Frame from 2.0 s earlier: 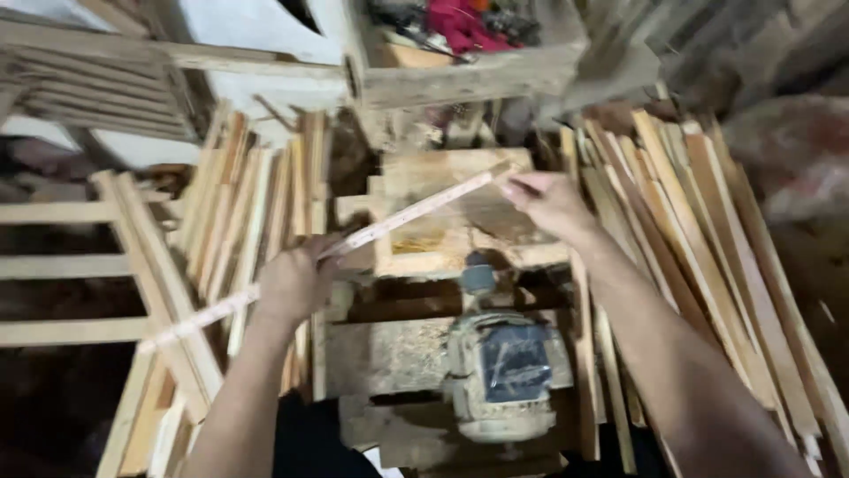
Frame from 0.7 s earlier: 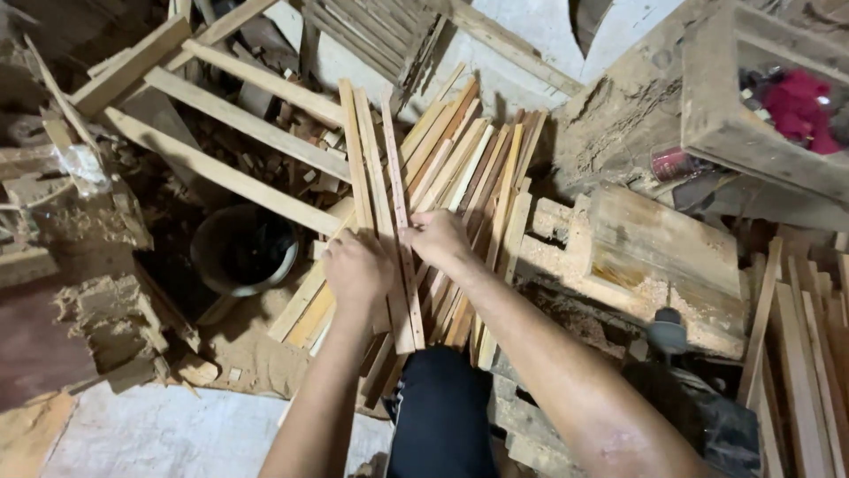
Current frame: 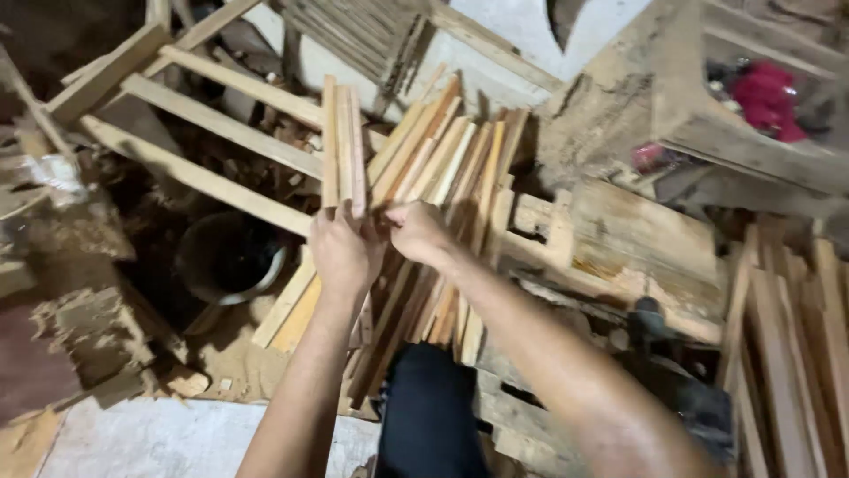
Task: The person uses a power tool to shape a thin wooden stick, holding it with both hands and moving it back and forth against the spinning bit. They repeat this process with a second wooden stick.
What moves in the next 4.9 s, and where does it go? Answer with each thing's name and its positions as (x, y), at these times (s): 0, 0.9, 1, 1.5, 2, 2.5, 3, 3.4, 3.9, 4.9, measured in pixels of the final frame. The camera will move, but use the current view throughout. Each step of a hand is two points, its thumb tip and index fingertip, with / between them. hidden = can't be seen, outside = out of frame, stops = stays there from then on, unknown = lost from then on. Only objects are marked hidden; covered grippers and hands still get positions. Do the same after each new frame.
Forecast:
pale thin wooden stick: hidden outside outside outside (788, 386) (747, 313) (733, 295) (748, 301) (760, 302) (783, 313)
left hand: (367, 222)/(349, 205) (793, 402)/(767, 387) (792, 419)/(766, 404) (810, 440)/(783, 421) (741, 277)/(753, 231) (595, 229)/(591, 185) (605, 254)/(610, 240) (604, 259)/(614, 247) (617, 265)/(627, 250) (641, 269)/(647, 257)
right hand: (379, 230)/(377, 224) (779, 385)/(778, 376) (768, 389)/(768, 382) (795, 408)/(794, 397) (777, 343)/(770, 319) (706, 295)/(693, 274) (677, 289)/(693, 261) (679, 285)/(695, 270) (672, 281)/(685, 264) (683, 291)/(701, 278)

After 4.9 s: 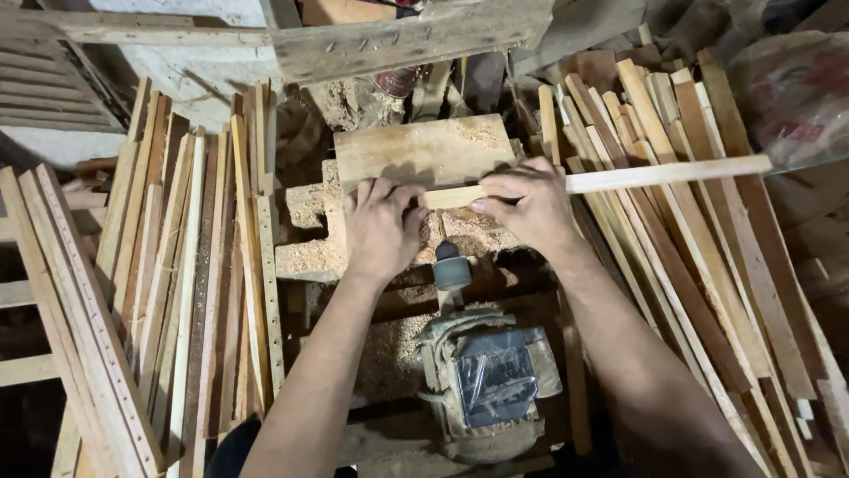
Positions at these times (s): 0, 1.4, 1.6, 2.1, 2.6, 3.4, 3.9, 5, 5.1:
pale thin wooden stick: (570, 183) (565, 179) (564, 179) (562, 182) (555, 180) (553, 184) (533, 182) stops
left hand: (423, 211)/(422, 195) (420, 211)/(420, 200) (421, 213)/(420, 202) (421, 217)/(420, 204) (414, 213)/(412, 198) (415, 220)/(413, 202) (406, 222)/(400, 201) stops
right hand: (480, 207)/(487, 186) (468, 205)/(478, 189) (469, 205)/(478, 187) (470, 207)/(480, 191) (456, 207)/(469, 184) (457, 212)/(469, 192) (470, 205)/(483, 185) (467, 210)/(480, 190) (467, 210)/(480, 191)

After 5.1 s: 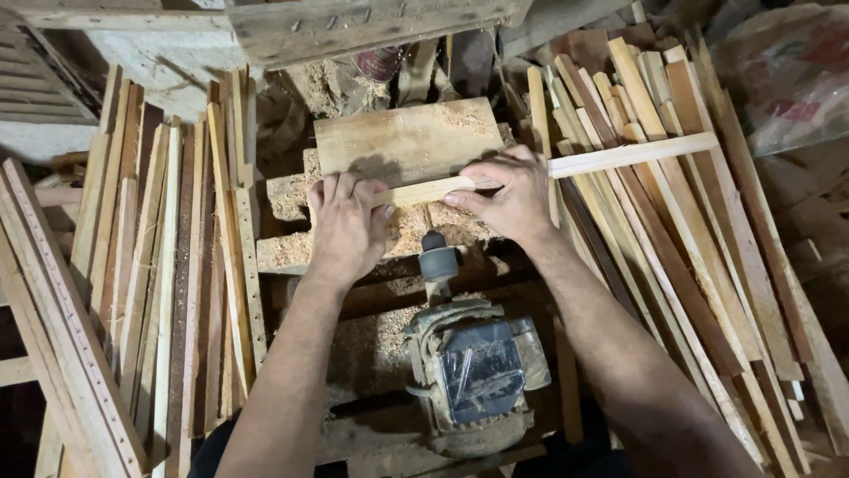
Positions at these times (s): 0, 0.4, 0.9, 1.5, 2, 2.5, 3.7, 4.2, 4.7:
pale thin wooden stick: (517, 173) (502, 173) (505, 172) (505, 176) (491, 173) (495, 173) (484, 176) (474, 173) (472, 178)
left hand: (387, 213)/(380, 195) (368, 213)/(362, 194) (383, 210)/(378, 195) stops
right hand: (453, 199)/(467, 179) (453, 193)/(464, 169) (457, 194)/(468, 171) (456, 198)/(471, 176) (451, 195)/(464, 172) (452, 195)/(465, 173) (453, 195)/(466, 173) (444, 192)/(458, 157) (452, 195)/(466, 172)

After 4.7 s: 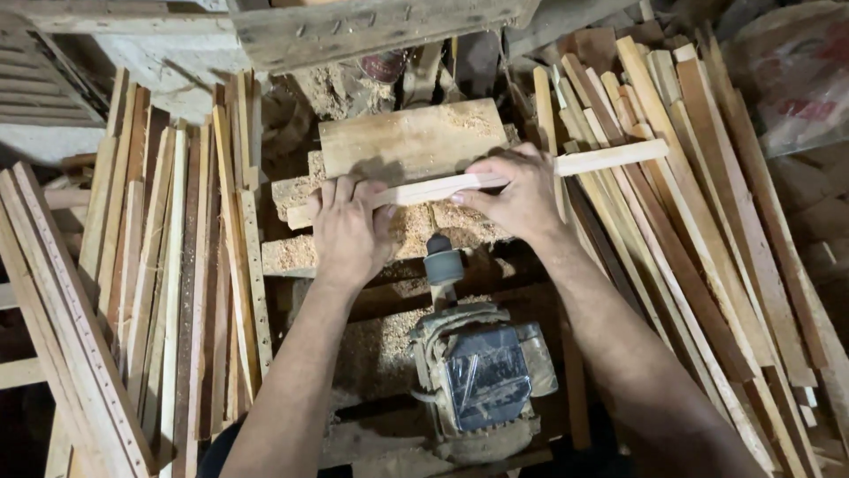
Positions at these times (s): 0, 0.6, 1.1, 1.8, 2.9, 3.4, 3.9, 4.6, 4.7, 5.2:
pale thin wooden stick: (478, 181) (477, 187) (460, 185) (461, 188) (441, 190) (422, 191) (422, 195) (402, 194) stops

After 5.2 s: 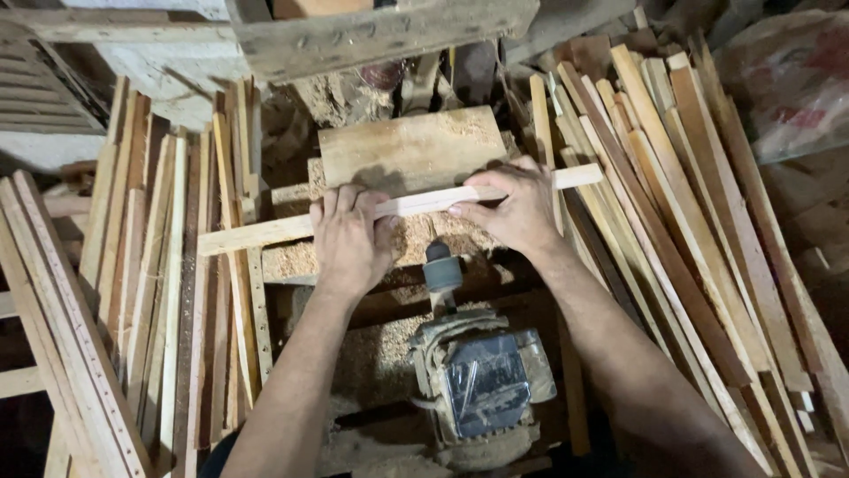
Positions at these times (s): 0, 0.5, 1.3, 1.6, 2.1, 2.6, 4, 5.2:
pale thin wooden stick: (401, 207) (382, 205) (367, 205) (359, 210) (360, 211) (341, 211) (320, 218) (302, 221)

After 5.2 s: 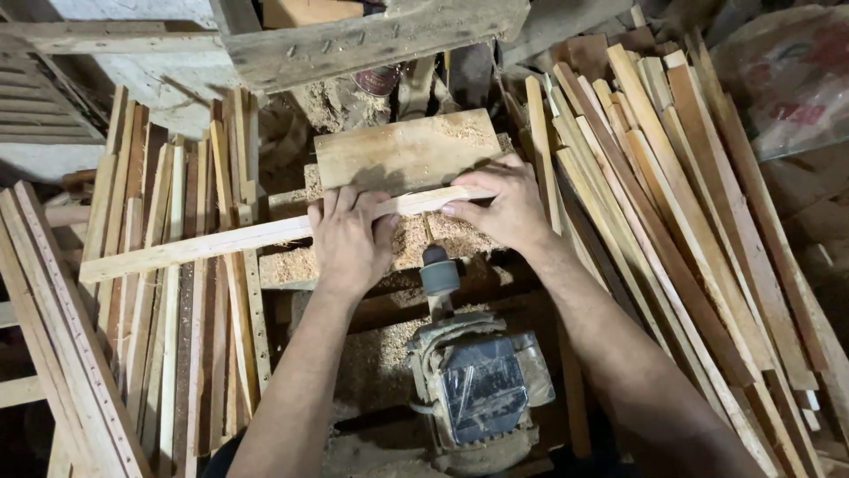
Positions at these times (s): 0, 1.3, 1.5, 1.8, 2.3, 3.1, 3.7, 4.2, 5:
pale thin wooden stick: (299, 227) (277, 231) (275, 234) (273, 237) (259, 232) (252, 240) (236, 236) (230, 244) (213, 243)
right hand: (449, 211)/(458, 188) (446, 211)/(453, 189) (446, 212)/(452, 189) (446, 213)/(451, 192) (449, 208)/(454, 184) (447, 214)/(450, 190) (447, 209)/(447, 187) (448, 212)/(450, 189) (438, 210)/(435, 191)

